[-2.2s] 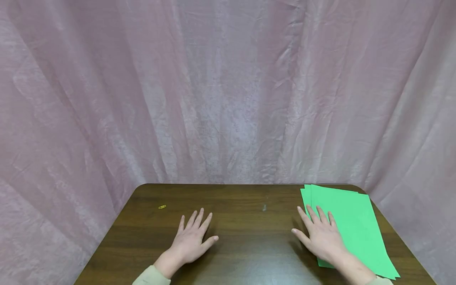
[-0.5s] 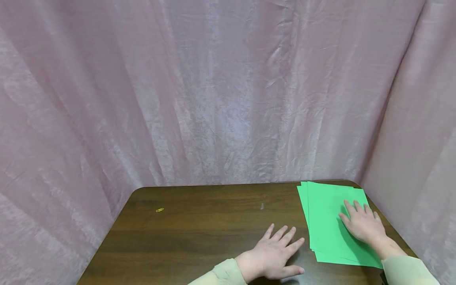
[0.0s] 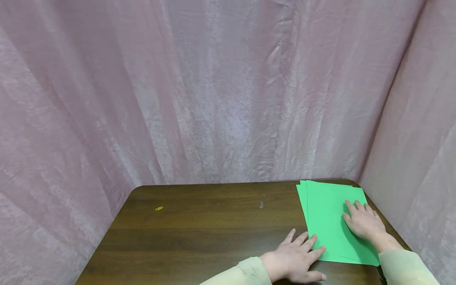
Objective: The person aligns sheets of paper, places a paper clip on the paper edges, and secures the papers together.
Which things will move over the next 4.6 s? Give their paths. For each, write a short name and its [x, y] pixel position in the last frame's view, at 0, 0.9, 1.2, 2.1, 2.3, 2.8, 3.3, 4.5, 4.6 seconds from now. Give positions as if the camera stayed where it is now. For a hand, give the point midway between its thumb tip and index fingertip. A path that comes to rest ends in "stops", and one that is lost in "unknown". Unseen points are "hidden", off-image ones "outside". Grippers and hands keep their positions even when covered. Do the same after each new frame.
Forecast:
stack of green paper sheets: [341, 221] [341, 221] [339, 221] [330, 222] [327, 222] [320, 224] [310, 226] [288, 229] [287, 229]
right hand: [342, 206] [342, 209] [341, 209] [333, 210] [331, 210] [324, 212] [314, 215] [293, 224] [292, 225]

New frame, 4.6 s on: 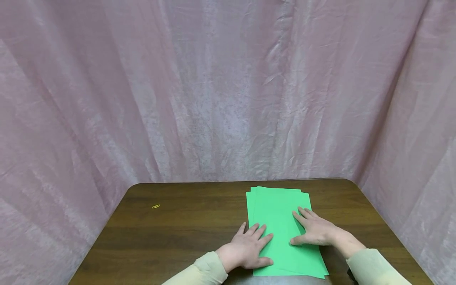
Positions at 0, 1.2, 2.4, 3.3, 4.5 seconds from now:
stack of green paper sheets: [284, 229] [260, 230] [245, 227] stops
left hand: [271, 247] [246, 248] [231, 244] [232, 233] [199, 220]
right hand: [289, 225] [269, 230] unknown

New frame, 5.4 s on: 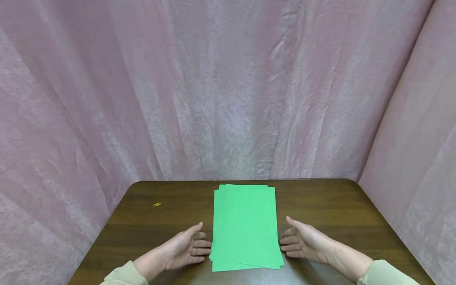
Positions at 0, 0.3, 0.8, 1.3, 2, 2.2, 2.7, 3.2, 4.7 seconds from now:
stack of green paper sheets: [246, 226] [246, 226] [246, 224] [246, 221] [245, 218] [245, 218] [245, 217] stops
left hand: [202, 229] [205, 231] [207, 230] [210, 229] [213, 230] [215, 231] [217, 231] [219, 231] [226, 232]
right hand: [283, 226] [283, 227] [282, 228] [279, 229] [275, 230] [273, 231] stops

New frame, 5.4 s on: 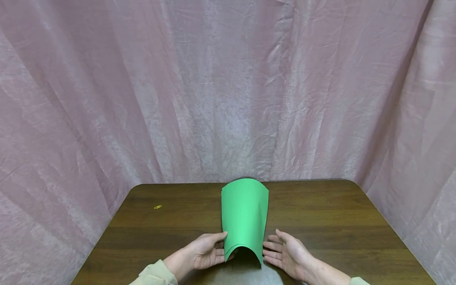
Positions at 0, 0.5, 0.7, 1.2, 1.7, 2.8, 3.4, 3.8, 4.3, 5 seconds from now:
stack of green paper sheets: [244, 215] [246, 217] [247, 217] [250, 217] [249, 219] [248, 228] [249, 231] [249, 224] [249, 216] [248, 205]
left hand: [227, 234] [227, 235] [227, 235] [226, 237] [223, 239] [223, 240] [223, 236] [223, 231] [222, 225] [220, 216]
right hand: [270, 232] [271, 232] [270, 231] [268, 225] [268, 228] [269, 234] [269, 231] [271, 226] [272, 219] [273, 211]

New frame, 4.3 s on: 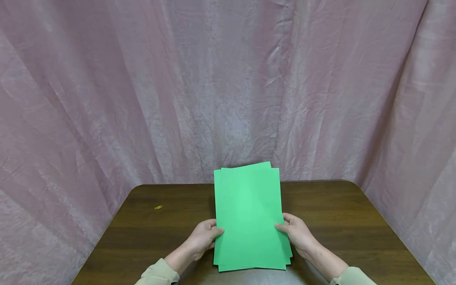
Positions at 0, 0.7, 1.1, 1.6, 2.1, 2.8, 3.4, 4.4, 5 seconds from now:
stack of green paper sheets: [249, 216] [248, 205] [250, 199] [250, 195] [248, 191] [250, 185] [251, 184] [251, 188] [251, 188]
left hand: [223, 225] [221, 216] [222, 211] [222, 206] [222, 203] [224, 198] stops
right hand: [273, 219] [274, 211] [275, 206] [275, 202] [274, 198] [277, 204] [277, 203] [273, 200] [273, 203]

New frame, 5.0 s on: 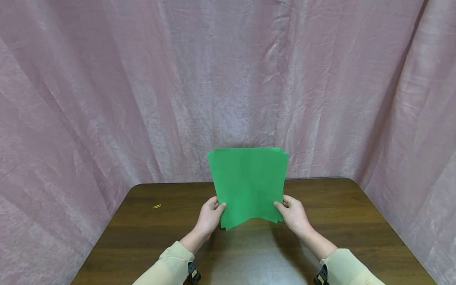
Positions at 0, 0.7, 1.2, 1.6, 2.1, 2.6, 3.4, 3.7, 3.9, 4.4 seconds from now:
left hand: [224, 200] [224, 199] [223, 195] [221, 181] [221, 177] [221, 175] [225, 179] [225, 181] [226, 181] [227, 187]
right hand: [271, 201] [271, 203] [271, 206] [271, 204] [272, 194] [274, 187] [274, 186] [273, 186] [273, 187] [273, 190]

